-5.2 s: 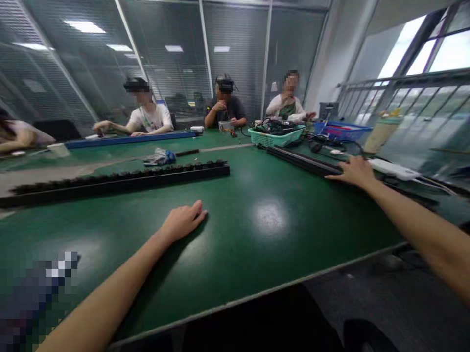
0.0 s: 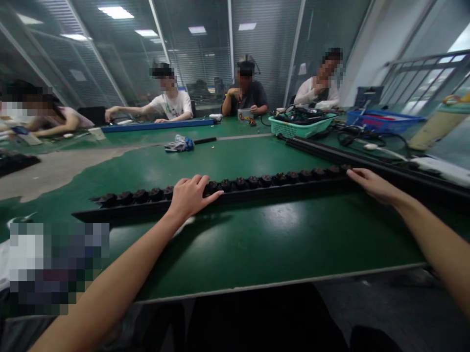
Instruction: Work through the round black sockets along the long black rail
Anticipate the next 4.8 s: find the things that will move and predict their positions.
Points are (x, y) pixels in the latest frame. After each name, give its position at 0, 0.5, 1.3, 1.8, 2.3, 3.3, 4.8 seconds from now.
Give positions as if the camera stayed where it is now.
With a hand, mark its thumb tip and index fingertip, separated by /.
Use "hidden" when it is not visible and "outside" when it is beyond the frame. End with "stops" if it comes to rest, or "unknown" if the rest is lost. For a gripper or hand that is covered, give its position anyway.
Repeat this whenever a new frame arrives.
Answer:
long black socket rail: (231, 196) (236, 193) (235, 198) (242, 196) (240, 194) (238, 195) (232, 196)
round black socket: (344, 169) (348, 167) (361, 170) (371, 171) (368, 169) (366, 173) (374, 171)
left hand: (222, 192)/(208, 183) (220, 195)/(203, 185) (226, 198)/(211, 188) (229, 199)/(212, 187) (226, 197)/(213, 186) stops

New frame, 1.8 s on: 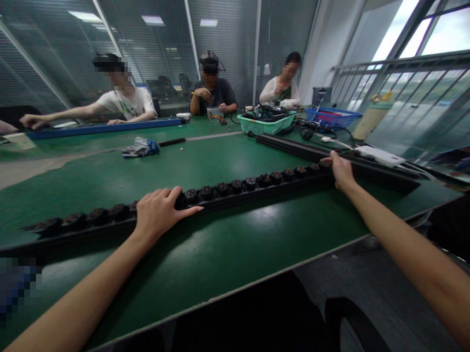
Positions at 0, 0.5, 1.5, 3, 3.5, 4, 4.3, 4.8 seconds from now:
round black socket: (326, 163) (324, 161) (323, 165) (329, 162) (332, 163) (339, 164) (342, 166) (349, 161)
right hand: (332, 151)/(322, 161) (326, 151)/(318, 161) (314, 166)/(315, 161) (319, 164)/(321, 163) (323, 163)/(326, 162) (328, 166)/(334, 165) (331, 171)/(336, 168) (343, 153)/(340, 160)

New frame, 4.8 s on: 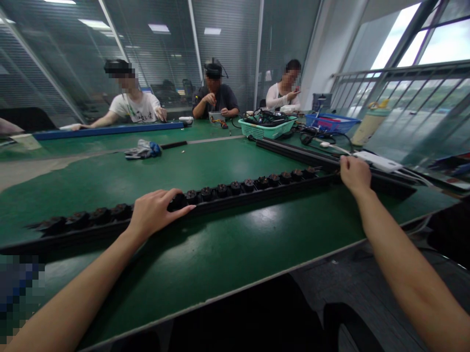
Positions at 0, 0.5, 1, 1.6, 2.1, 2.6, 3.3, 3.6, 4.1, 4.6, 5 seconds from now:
round black socket: (310, 171) (311, 170) (310, 170) (311, 171) (311, 171) (314, 170) (317, 170) (320, 169) (325, 168) (330, 167) (333, 166)
right hand: (341, 158)/(338, 164) (305, 170)/(305, 169) (303, 171)/(305, 172) (302, 171)/(307, 171) (300, 171)/(311, 173) (302, 171)/(314, 172) (305, 169)/(318, 171) (310, 170)/(320, 170) (314, 169)/(323, 169) (319, 169)/(327, 169) (323, 168)/(330, 168)

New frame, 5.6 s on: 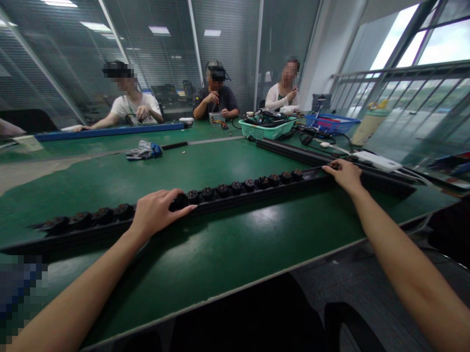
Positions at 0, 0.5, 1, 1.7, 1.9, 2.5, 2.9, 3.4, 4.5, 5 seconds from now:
round black socket: (297, 174) (297, 174) (297, 174) (297, 174) (299, 174) (300, 174) (302, 173) (305, 172) (312, 171) (318, 169)
right hand: (323, 167)/(329, 168) (334, 166)/(339, 167) (331, 166)/(335, 167) (310, 164)/(307, 166) (294, 173)/(293, 173) (292, 175)/(293, 174) (293, 175)/(296, 173) (296, 175)/(298, 173) (300, 171)/(309, 173) (307, 170)/(315, 171)

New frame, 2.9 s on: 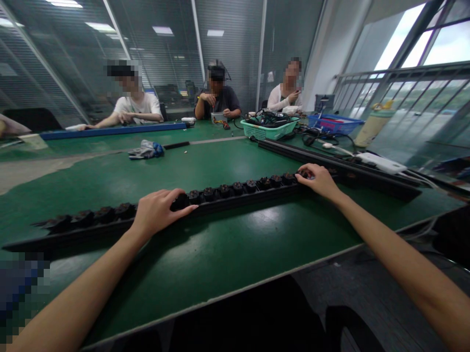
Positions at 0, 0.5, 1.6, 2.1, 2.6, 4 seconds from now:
round black socket: (304, 174) (307, 173) (314, 171) (320, 170) (325, 169) (336, 167)
right hand: (296, 176)/(298, 174) (298, 176)/(301, 174) (302, 171)/(311, 174) (310, 171)/(317, 172) (315, 169)/(322, 171) (328, 166)/(333, 169)

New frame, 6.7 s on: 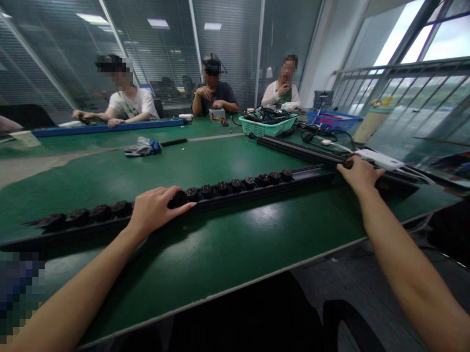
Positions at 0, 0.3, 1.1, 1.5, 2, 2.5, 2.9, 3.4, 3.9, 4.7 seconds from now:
right hand: (339, 165)/(345, 166) (338, 173)/(351, 174) (287, 169)/(289, 173) (282, 171)/(284, 175) (280, 173)/(282, 175) (280, 172)/(282, 175) (278, 173)/(282, 174) (278, 174)/(283, 174) (279, 175)/(283, 174) (282, 174)/(287, 173)

